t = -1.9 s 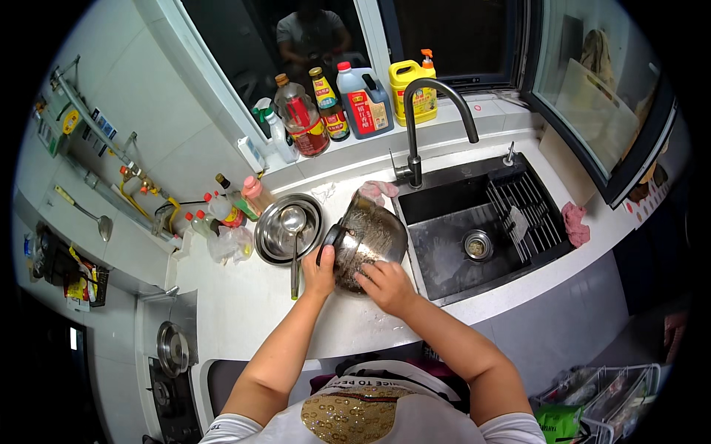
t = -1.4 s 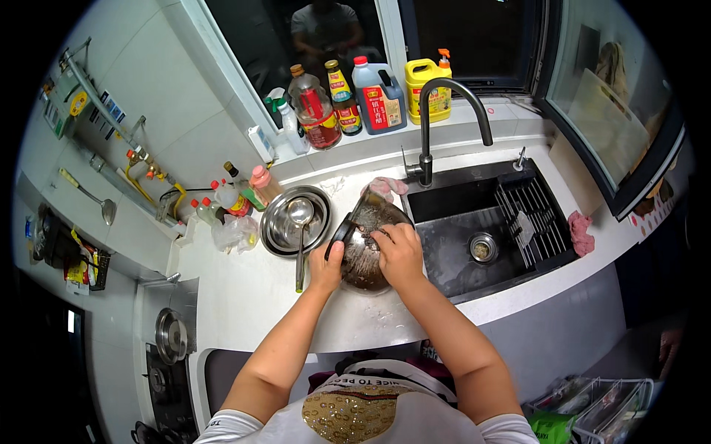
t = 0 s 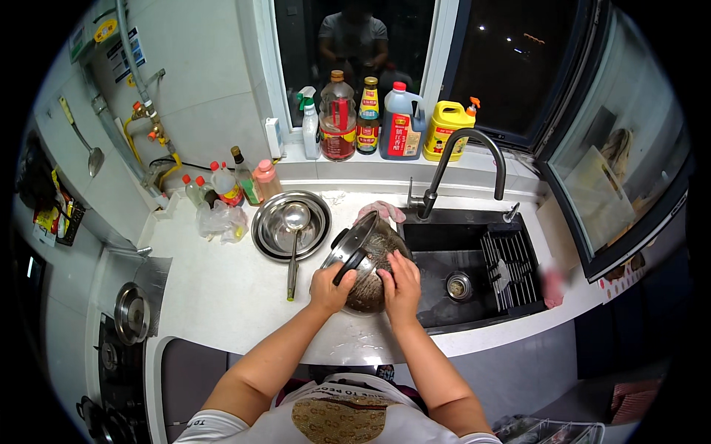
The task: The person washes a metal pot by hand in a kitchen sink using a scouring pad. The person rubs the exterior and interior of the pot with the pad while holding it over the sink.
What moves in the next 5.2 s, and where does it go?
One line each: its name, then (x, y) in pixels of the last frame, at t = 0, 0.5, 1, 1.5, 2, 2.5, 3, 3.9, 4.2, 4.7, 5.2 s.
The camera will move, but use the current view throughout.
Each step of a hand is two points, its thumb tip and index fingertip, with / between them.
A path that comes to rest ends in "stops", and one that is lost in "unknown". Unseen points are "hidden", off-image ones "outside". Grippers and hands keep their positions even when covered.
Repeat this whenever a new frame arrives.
steel pot with black handles and lid: (370, 258) (369, 258) (368, 260) (370, 257) (367, 259) (369, 257) (366, 257) (370, 254) (379, 249) (376, 241) (376, 251)
steel wool scouring pad: (386, 266) (387, 266) (385, 274) hidden hidden hidden hidden hidden hidden (399, 255) (431, 248)
left hand: (356, 272)/(343, 280) (356, 271)/(344, 279) (357, 272)/(345, 278) (358, 272)/(345, 280) (354, 274)/(342, 282) (352, 276)/(339, 282) (351, 277)/(340, 283) (361, 269)/(348, 275) (379, 251)/(363, 257) (386, 238)/(373, 233) (392, 254)/(376, 248)
right hand: (381, 274)/(391, 255) (392, 273)/(393, 256) (378, 281)/(378, 270) (374, 280)/(375, 272) (380, 269)/(380, 262) (377, 273)/(376, 267) (373, 280)/(371, 273) (390, 272)/(387, 264) (408, 266)/(409, 258) (401, 256)/(404, 246) (430, 242)/(430, 241)

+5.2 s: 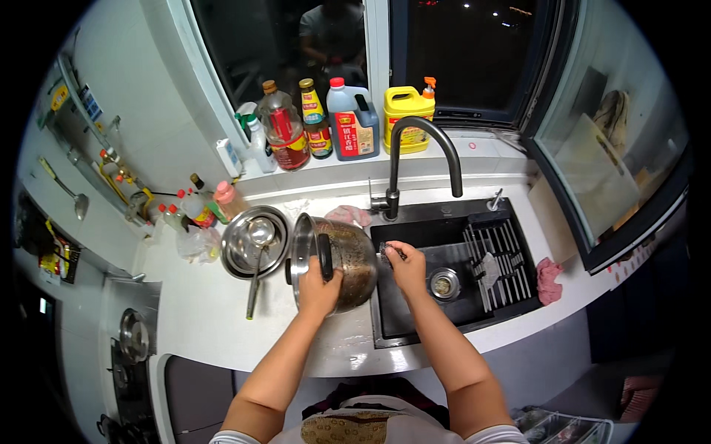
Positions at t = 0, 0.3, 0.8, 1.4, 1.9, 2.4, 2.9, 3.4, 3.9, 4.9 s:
steel wool scouring pad: (389, 255) (412, 260) (445, 250) (434, 117) (419, 115) (463, 127) (361, 240) (349, 259) hidden hidden
left hand: (339, 268)/(323, 262) (350, 278)/(300, 235) (307, 261)/(251, 238) (418, 95)/(428, 79) (418, 97)/(424, 92) (406, 66)/(426, 37) (336, 259)/(294, 248) (333, 270)/(309, 250) (323, 285)/(305, 263) (323, 282)/(306, 258)
right hand: (387, 249)/(388, 247) (414, 249)/(408, 249) (445, 239)/(439, 239) (438, 114)/(436, 113) (422, 109)/(416, 103) (469, 122)/(461, 113) (363, 250)/(359, 233) (358, 269)/(347, 259) (358, 277)/(351, 271) (343, 266)/(340, 263)

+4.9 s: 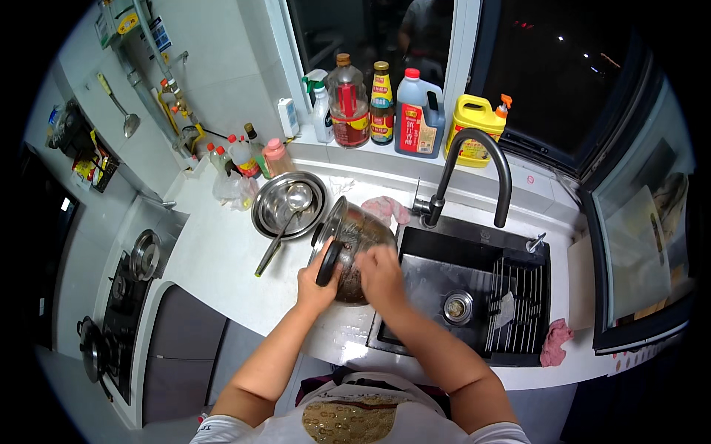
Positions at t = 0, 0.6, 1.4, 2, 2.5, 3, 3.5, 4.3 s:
right hand: (364, 258)/(362, 253) (359, 250)/(359, 247) (346, 238)/(345, 232) (348, 238)/(348, 234) (346, 244)/(345, 242) (347, 251)/(345, 247) (350, 252)/(344, 247) (361, 258)/(350, 252)

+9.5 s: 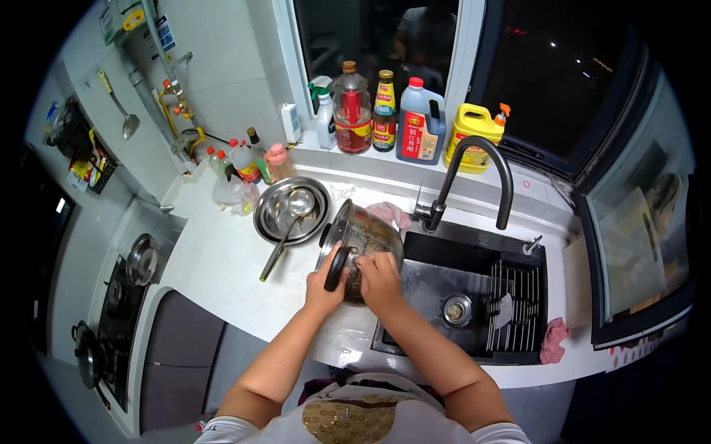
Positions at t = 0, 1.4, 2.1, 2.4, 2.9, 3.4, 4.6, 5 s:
left hand: (347, 270)/(338, 242) (344, 274)/(335, 246) (344, 273)/(335, 246) (344, 273)/(335, 247) (343, 275)/(333, 248) (342, 278)/(331, 252) (339, 292)/(324, 262) (338, 287)/(317, 255)
right hand: (361, 264)/(359, 258) (356, 269)/(352, 259) (350, 267)/(344, 255) (351, 269)/(346, 255) (359, 271)/(357, 259) (364, 270)/(358, 261) (358, 279)/(350, 274) (344, 266)/(338, 260)

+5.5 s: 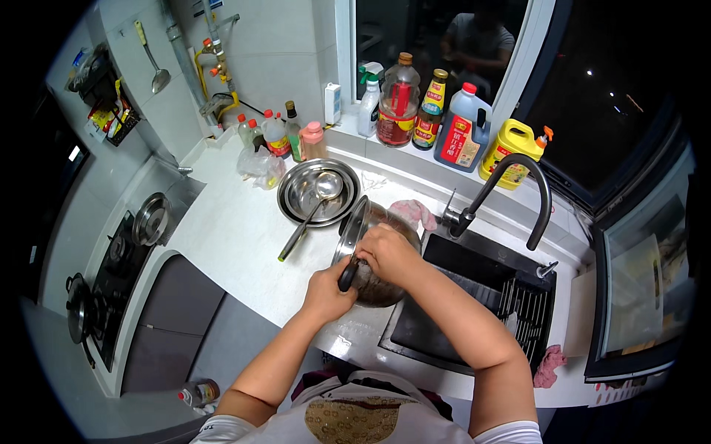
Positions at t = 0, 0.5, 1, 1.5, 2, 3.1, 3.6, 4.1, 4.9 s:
right hand: (360, 255)/(360, 252) (358, 255)/(360, 252) (359, 251)/(360, 251) (358, 250)/(360, 251) (358, 251)/(360, 250) (364, 244)/(366, 241) (366, 256)/(365, 252) (385, 266)/(391, 261) (402, 251)/(402, 249)

